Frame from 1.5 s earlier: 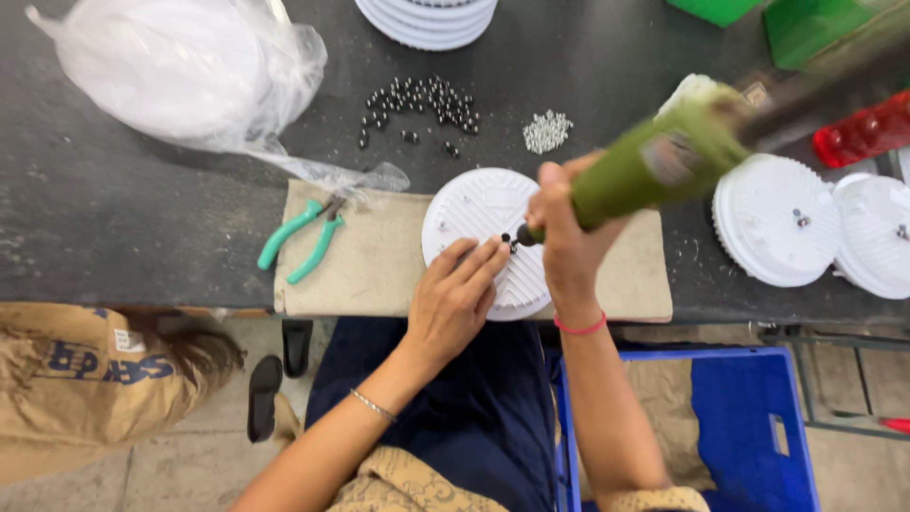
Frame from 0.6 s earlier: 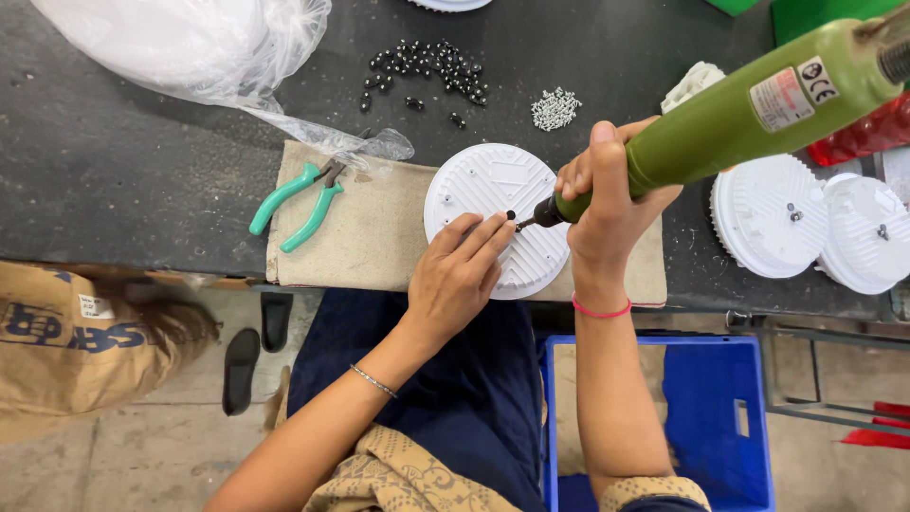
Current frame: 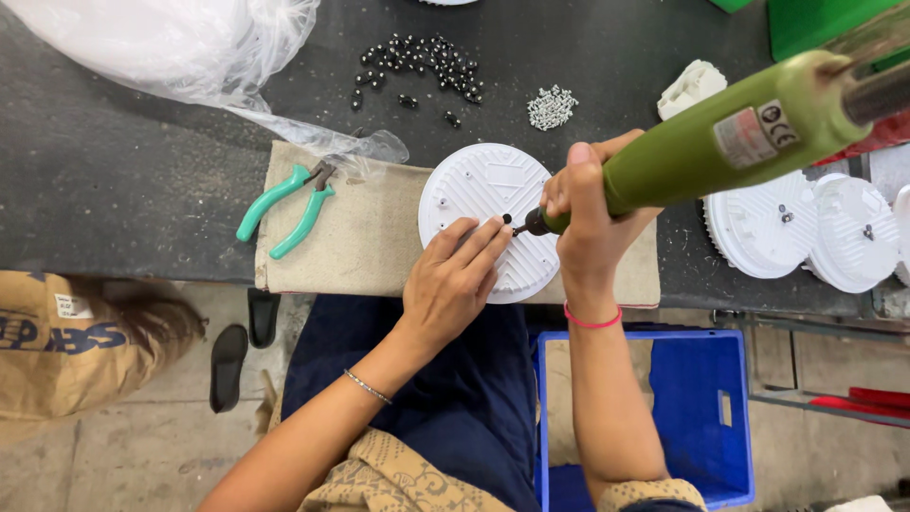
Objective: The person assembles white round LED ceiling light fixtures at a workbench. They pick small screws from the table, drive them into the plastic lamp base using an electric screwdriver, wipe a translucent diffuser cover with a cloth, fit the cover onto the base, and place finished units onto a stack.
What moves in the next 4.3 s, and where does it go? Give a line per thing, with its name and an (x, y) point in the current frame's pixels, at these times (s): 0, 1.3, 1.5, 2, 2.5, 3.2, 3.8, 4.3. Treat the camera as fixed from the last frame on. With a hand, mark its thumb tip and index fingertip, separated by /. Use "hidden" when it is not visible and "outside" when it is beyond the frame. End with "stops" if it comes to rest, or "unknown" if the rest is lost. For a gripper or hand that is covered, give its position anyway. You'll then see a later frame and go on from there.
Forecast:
green electric screwdriver: (697, 149) (735, 156) (725, 157) (687, 148) (733, 130) (654, 31) stops
white round lamp base: (493, 222) (496, 219) (496, 219) (494, 224) (492, 218) (466, 229) (459, 190) (444, 213)
left hand: (490, 267)/(506, 228) (488, 252)/(476, 196) (491, 252)/(473, 191) (518, 278)/(468, 179) (482, 282)/(444, 240) (433, 291)/(436, 280) (399, 217)/(420, 204) (404, 249)/(419, 227)
right hand: (583, 148)/(591, 169) (618, 140)/(620, 162) (611, 144)/(613, 165) (579, 148)/(587, 164) (616, 140)/(614, 141) (606, 196)/(572, 190) (608, 196)/(570, 194) (618, 198)/(578, 195)

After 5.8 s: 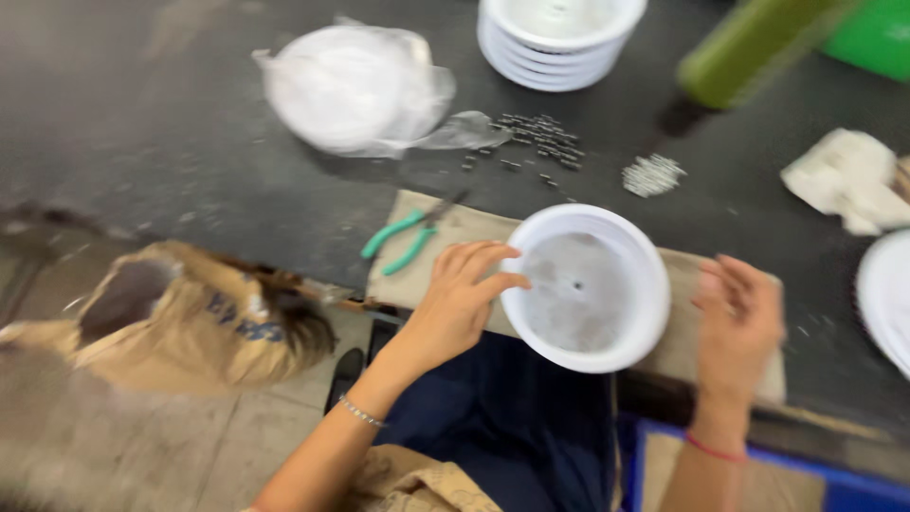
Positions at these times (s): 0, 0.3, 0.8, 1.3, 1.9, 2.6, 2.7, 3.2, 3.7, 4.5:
translucent round diffuser cover: hidden hidden hidden hidden (354, 75) (346, 28) outside (384, 98) (518, 285) (489, 324)
clear plastic bag of diffuser covers: (355, 88) (355, 88) (357, 90) (364, 88) (366, 86) (373, 81) stops
left hand: (480, 297)/(518, 279) (400, 150)/(405, 129) (388, 127)/(385, 120) (405, 122)/(386, 102) (362, 67)/(364, 57) outside outside (278, 74)/(299, 72) (436, 255)/(444, 246) (430, 264)/(465, 241)
right hand: (705, 278)/(722, 261) (709, 277)/(709, 275) (704, 278)/(706, 273) (703, 278)/(704, 273) (702, 278)/(702, 272) (701, 275)/(702, 269) (701, 276)/(701, 269) (711, 275)/(712, 268) (616, 333)/(607, 304) (753, 249)/(763, 220)

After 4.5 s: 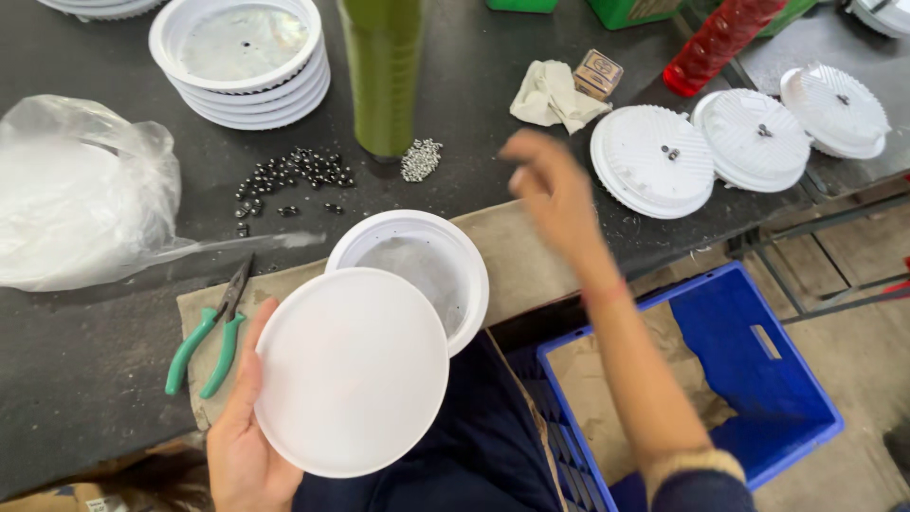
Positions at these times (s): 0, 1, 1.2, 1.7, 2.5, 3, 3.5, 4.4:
translucent round diffuser cover: (350, 371) (442, 319) (481, 321) (477, 326) (483, 326) (469, 327) (461, 325) (504, 301)
white wiping cloth: (555, 97) (548, 246) (522, 255) (519, 271) (452, 318) (464, 382) (529, 286) (581, 375)
left hand: (249, 357)/(280, 309) (355, 302)/(379, 257) (417, 299)/(432, 253) (409, 305)/(431, 263) (397, 304)/(426, 267) (397, 300)/(416, 264) (414, 317)/(413, 275) (377, 291)/(413, 262)
right hand: (517, 183)/(511, 157) (579, 258)/(565, 224) (542, 303)/(522, 264) (525, 309)/(508, 279) (454, 357)/(421, 341) (485, 402)/(453, 396) (529, 314)/(506, 285) (581, 370)/(567, 327)

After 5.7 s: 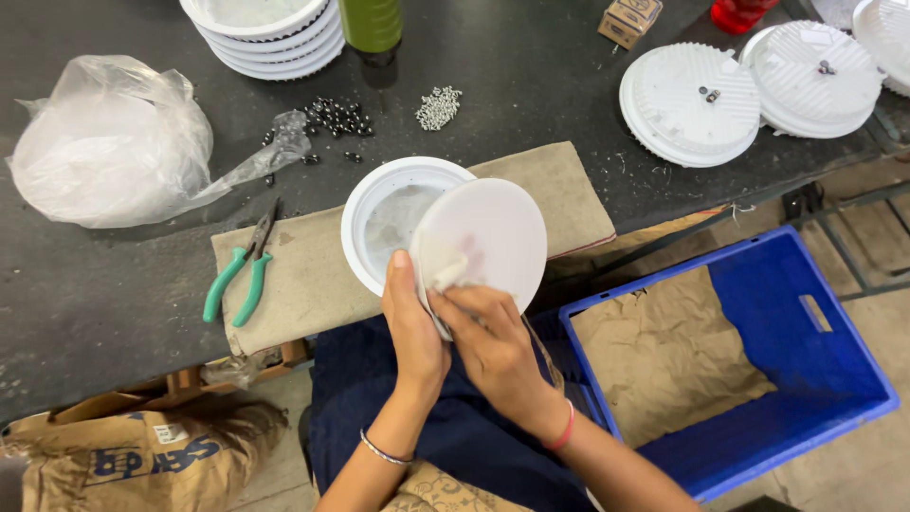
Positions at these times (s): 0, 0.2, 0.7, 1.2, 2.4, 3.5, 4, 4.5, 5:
translucent round diffuser cover: (481, 256) (478, 252) (429, 238) (375, 260) (492, 262) (446, 287) (449, 285) (444, 271) (429, 239)
white wiping cloth: (448, 277) (428, 235) (474, 326) (557, 27) (536, 46) stops
left hand: (395, 254)/(430, 243) (401, 265)/(429, 273) (329, 276)/(366, 280) (260, 279)/(303, 240) (394, 299)/(390, 271) (356, 306)/(350, 291) (351, 315)/(348, 291) (366, 294)/(351, 264) (367, 261)/(353, 231)
right hand: (458, 326)/(437, 297) (469, 276)/(437, 241) (487, 312)/(483, 289) (562, 64)/(575, 5) (547, 265)/(540, 251) (535, 277)/(536, 256) (537, 272)/(540, 254) (530, 255)/(533, 238) (497, 217)/(495, 200)

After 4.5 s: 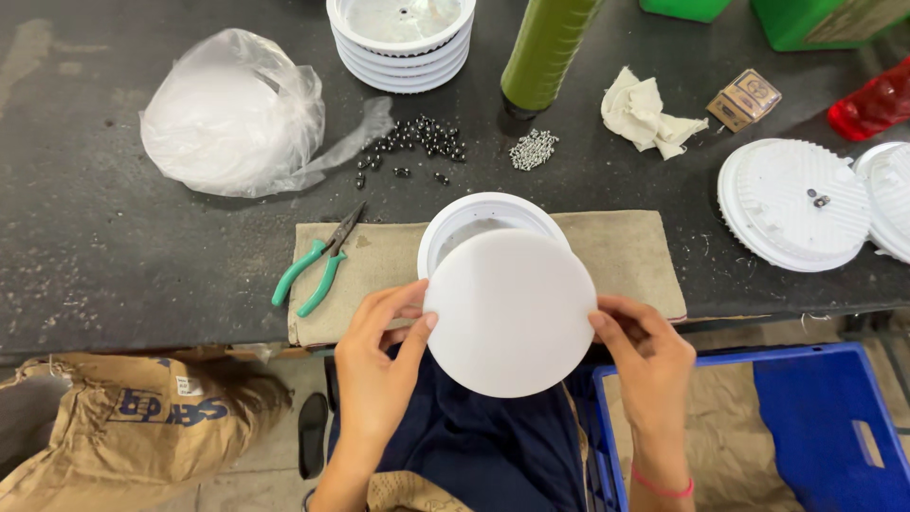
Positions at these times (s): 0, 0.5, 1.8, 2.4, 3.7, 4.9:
white round lamp base: (491, 225) (491, 225) (491, 225) (501, 271) (514, 292) (529, 316)
translucent round diffuser cover: (509, 313) (496, 275) (496, 265) (496, 271) hidden hidden
left hand: (431, 318)/(424, 285) (433, 282)/(427, 250) (430, 283)/(428, 244) (475, 221)/(447, 210) (472, 321)/(481, 276) (481, 363)/(509, 341)
right hand: (596, 317)/(602, 300) (568, 269)/(569, 251) (559, 268)/(553, 250) (552, 333)/(560, 304) (534, 324)/(561, 263) (550, 338)/(552, 317)

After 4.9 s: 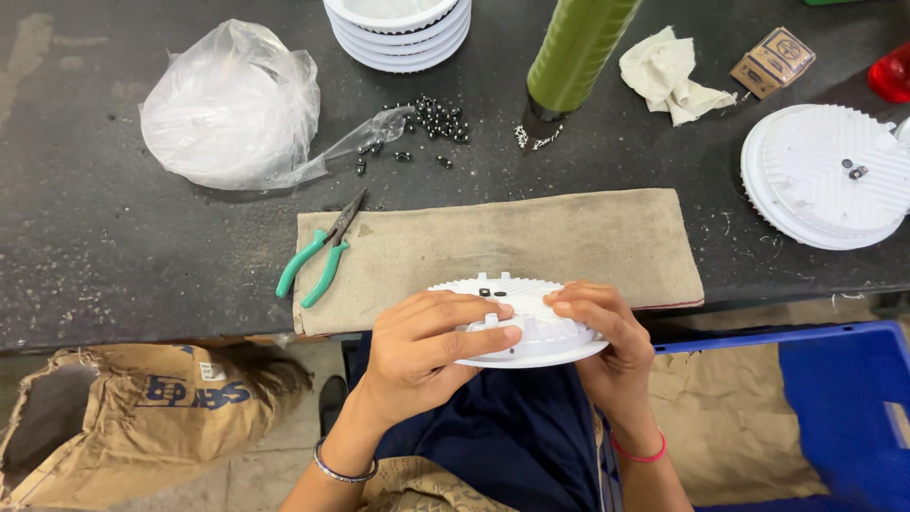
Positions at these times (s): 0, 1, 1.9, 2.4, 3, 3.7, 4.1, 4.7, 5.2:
left hand: (484, 354)/(511, 333) (503, 359)/(513, 337) (507, 364)/(525, 339) (506, 371)/(518, 344) (488, 369)/(516, 346) (480, 369)/(513, 344) (495, 363)/(515, 340) (499, 371)/(514, 345) (504, 365)/(514, 333)

